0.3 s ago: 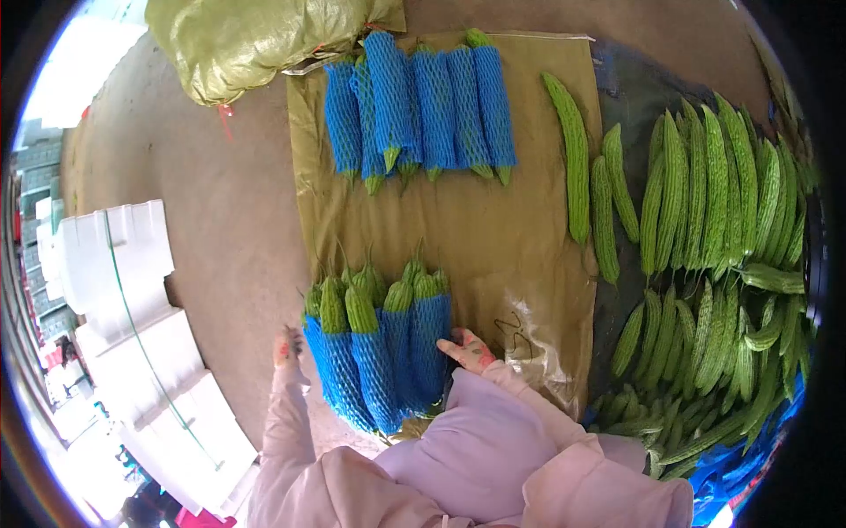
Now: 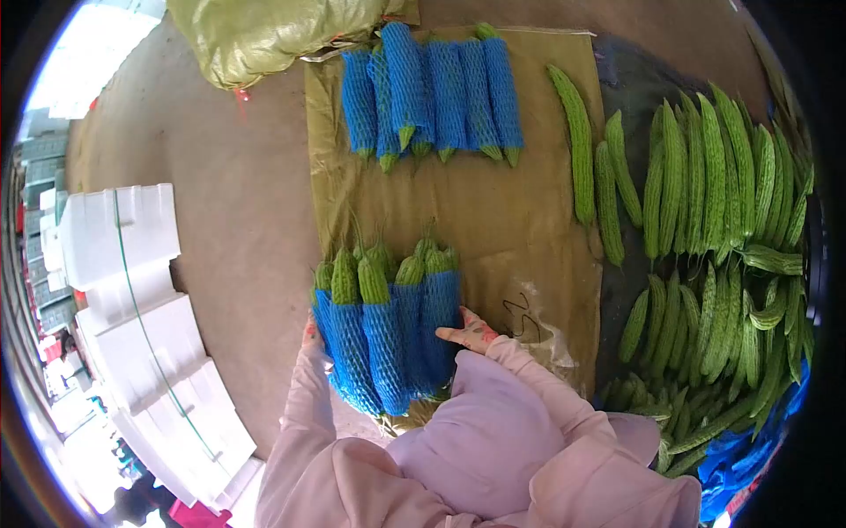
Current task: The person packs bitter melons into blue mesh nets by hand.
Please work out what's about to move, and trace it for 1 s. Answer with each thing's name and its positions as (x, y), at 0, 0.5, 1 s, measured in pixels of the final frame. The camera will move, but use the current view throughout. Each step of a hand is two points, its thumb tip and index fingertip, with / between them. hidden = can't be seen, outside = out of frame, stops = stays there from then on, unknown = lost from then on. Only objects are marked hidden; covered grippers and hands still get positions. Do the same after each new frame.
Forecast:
left hand: (311, 310)/(330, 314) (311, 308)/(331, 312) (311, 293)/(333, 294)
right hand: (438, 331)/(452, 308) (435, 332)/(447, 304) (431, 328)/(433, 305)

